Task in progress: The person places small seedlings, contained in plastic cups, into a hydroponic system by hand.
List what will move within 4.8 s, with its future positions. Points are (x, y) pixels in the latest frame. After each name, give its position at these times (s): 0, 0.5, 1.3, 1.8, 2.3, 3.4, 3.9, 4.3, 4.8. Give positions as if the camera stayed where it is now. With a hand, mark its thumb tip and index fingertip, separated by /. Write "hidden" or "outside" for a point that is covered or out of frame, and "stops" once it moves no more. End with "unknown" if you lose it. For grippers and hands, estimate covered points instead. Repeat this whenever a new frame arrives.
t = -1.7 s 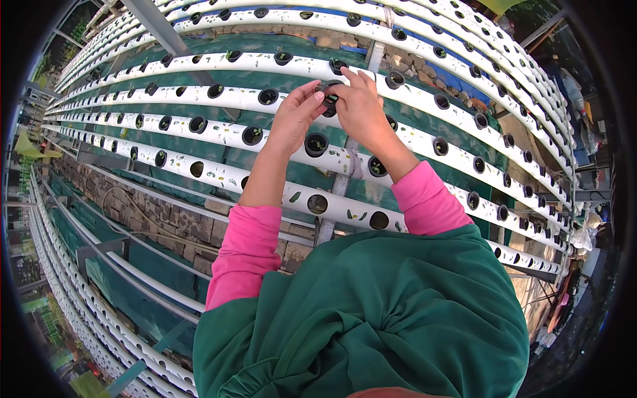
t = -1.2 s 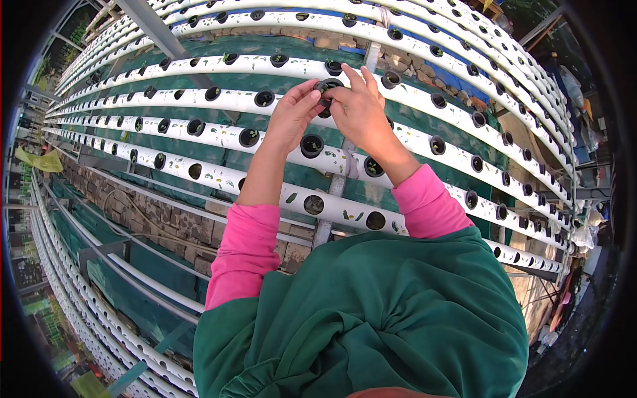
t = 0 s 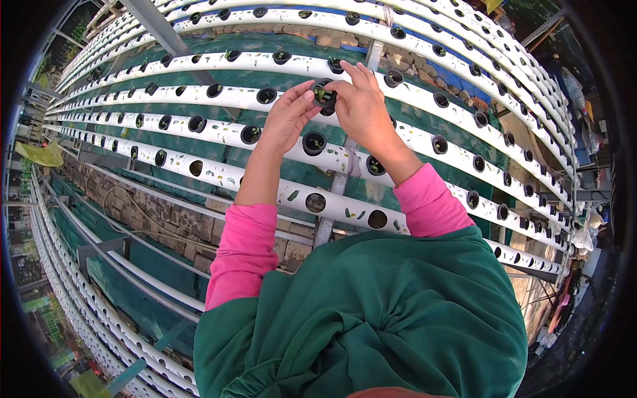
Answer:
black seedling cup: (324, 94) (325, 95) (323, 103) (323, 102) (326, 105) stops
left hand: (310, 91)/(313, 84) (310, 92)/(312, 85) (309, 91)/(317, 95) (313, 102)/(314, 95) (316, 106)/(318, 100) (298, 123)/(295, 111) (302, 126)/(298, 113) (301, 137)/(304, 118) (301, 138)/(306, 120)
right hand: (340, 97)/(329, 90) (345, 102)/(330, 96) (333, 119)/(312, 91) (320, 118)/(328, 91) (325, 121)/(331, 96) (327, 126)/(333, 92) (327, 127)/(335, 90) (326, 119)/(339, 86) (322, 120)/(342, 89)

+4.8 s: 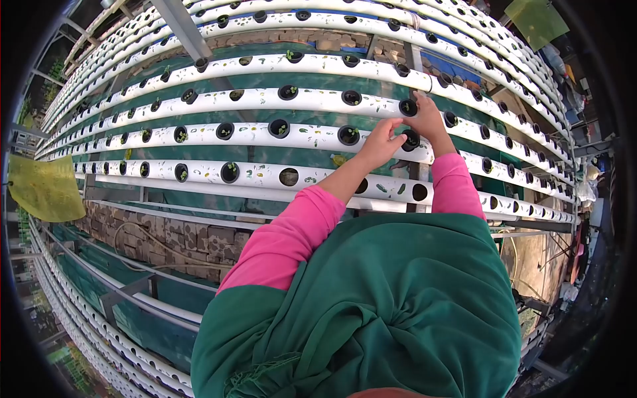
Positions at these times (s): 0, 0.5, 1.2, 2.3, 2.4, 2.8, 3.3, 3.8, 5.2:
left hand: (404, 136)/(401, 120) (398, 135)/(398, 118) (332, 105)/(330, 89) (340, 99)/(335, 84) (337, 102)/(333, 84) (337, 105)/(333, 85) unknown
right hand: (403, 119)/(415, 91) (407, 115)/(417, 92) (349, 106)/(353, 85) (352, 91)/(364, 79) (347, 99)/(360, 82) (346, 70)/(357, 56) (353, 64)/(356, 44) (349, 70)/(356, 51) (356, 151)/(352, 125)

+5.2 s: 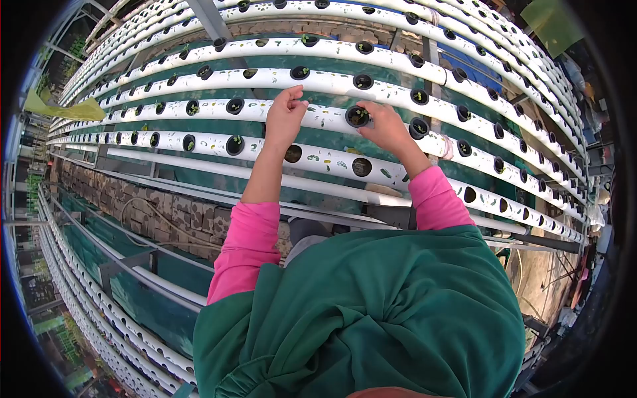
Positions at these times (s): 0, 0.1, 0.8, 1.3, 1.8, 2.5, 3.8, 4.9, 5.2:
black seedling cup: (235, 105) (235, 105) (235, 105) (235, 105) (236, 105) (239, 105) (237, 106) (236, 99) (244, 84)
black seedling cup: (235, 145) (235, 145) (235, 145) (235, 145) (235, 145) (232, 116) (264, 36) (262, 41) (262, 41)
left hand: (307, 104)/(301, 88) (290, 105)/(283, 90) (230, 110)/(226, 99) (225, 113)/(221, 101) (239, 115)/(232, 95) (239, 118)/(237, 98) (235, 117)/(234, 97) (232, 106)/(234, 90) (220, 90)/(228, 82)
right hand: (362, 133)/(360, 107) (361, 130)/(358, 102) (285, 114)/(290, 91) (287, 111)/(294, 87) (266, 102)/(273, 81) (229, 128)/(228, 107) (256, 44)/(266, 27) (237, 107)/(238, 89) (232, 86)/(244, 78)

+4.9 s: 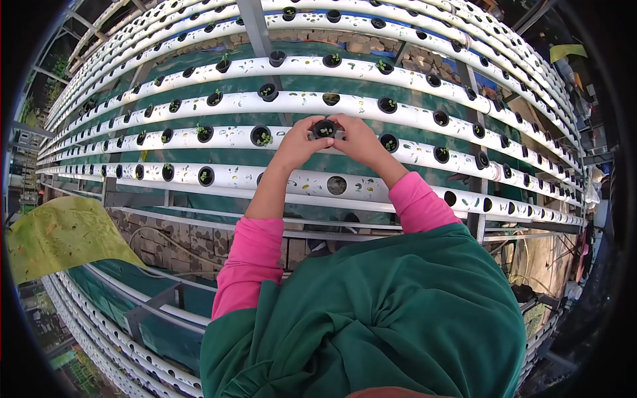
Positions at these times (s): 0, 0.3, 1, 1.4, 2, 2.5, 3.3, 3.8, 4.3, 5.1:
black seedling cup: (323, 129) (337, 114) (411, 73) (431, 45) (421, 32) (419, 35) (378, 21) (378, 21) hidden hidden
empty dark plastic net cup: (333, 15) (333, 15) (333, 15) (333, 15) (333, 15) (333, 15) (333, 15) (342, 6) outside (331, 6)
left hand: (332, 142)/(323, 120) (315, 120)/(316, 110) (372, 81)/(365, 61) (366, 79)/(357, 62) (368, 79)/(357, 63) (368, 77)/(358, 63) (365, 77)/(356, 62) (366, 79)/(357, 63) (366, 79)/(357, 63) (357, 64)/(337, 41)
right hand: (332, 142)/(331, 120) (338, 120)/(341, 108) (412, 75)/(417, 67) (429, 47)/(438, 40) (419, 31)/(428, 28) (414, 38)/(429, 26) (329, 30)/(329, 18) (348, 31)/(341, 22) (363, 15)/(357, 9) (361, 36)/(354, 27)

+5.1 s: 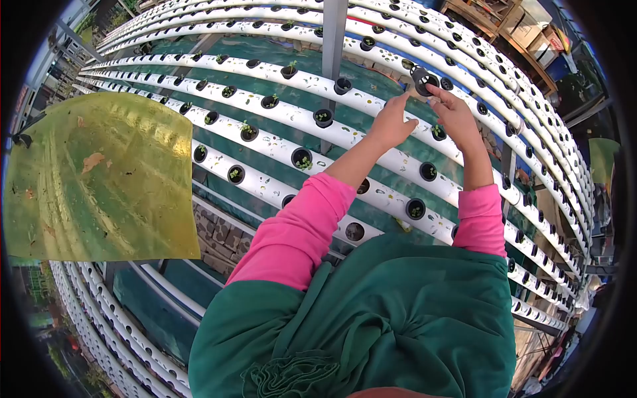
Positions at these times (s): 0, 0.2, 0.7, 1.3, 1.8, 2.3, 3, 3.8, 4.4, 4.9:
empty dark plastic net cup: (424, 81) (402, 89) (320, 118) (281, 133) (270, 144) (213, 131) (222, 131) (231, 131) (260, 130) (284, 130)
left hand: (417, 125)/(406, 95) (388, 114)/(371, 73) (317, 143)/(317, 110) (285, 148)/(279, 129) (281, 158)/(275, 136) (218, 131)/(215, 110) (182, 135)/(184, 111) (224, 123)/(231, 114) (286, 140)/(280, 123) (290, 143)/(288, 116)
right hand: (431, 103)/(427, 89) (408, 109)/(405, 97) (320, 141)/(321, 126) (315, 171)/(318, 148) (325, 186)/(326, 165) (299, 167)/(304, 152) (250, 154)/(262, 143) (305, 173)/(316, 165) (320, 179)/(331, 169) (364, 169)/(372, 158)

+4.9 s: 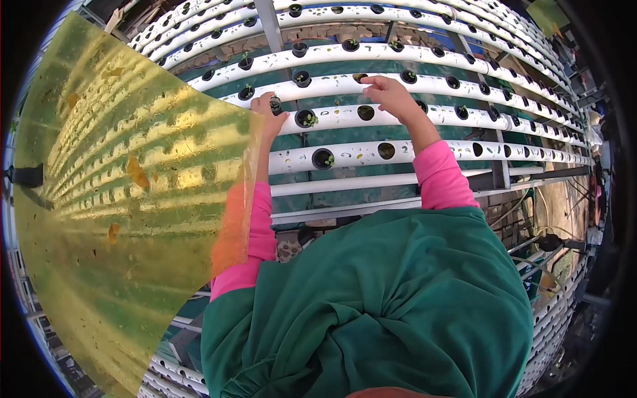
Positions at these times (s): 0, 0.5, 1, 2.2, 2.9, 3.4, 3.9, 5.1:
empty dark plastic net cup: (300, 49) (300, 49) (300, 49) (309, 38) (328, 15) (342, 0) (337, 5) (333, 4)
left hand: (287, 113)/(271, 93) (287, 115)/(270, 94) (289, 122)/(266, 94) (281, 123)/(252, 94) (285, 118)/(255, 87) (286, 114)/(252, 91) (286, 113)/(251, 90) (286, 123)/(260, 94)
right hand: (364, 92)/(363, 84) (334, 100)/(331, 93) (308, 59)/(306, 53) (318, 45)/(313, 43) (331, 24)/(330, 20) (343, 6)/(343, 2) (339, 9)/(338, 8) (302, 73)/(302, 66)

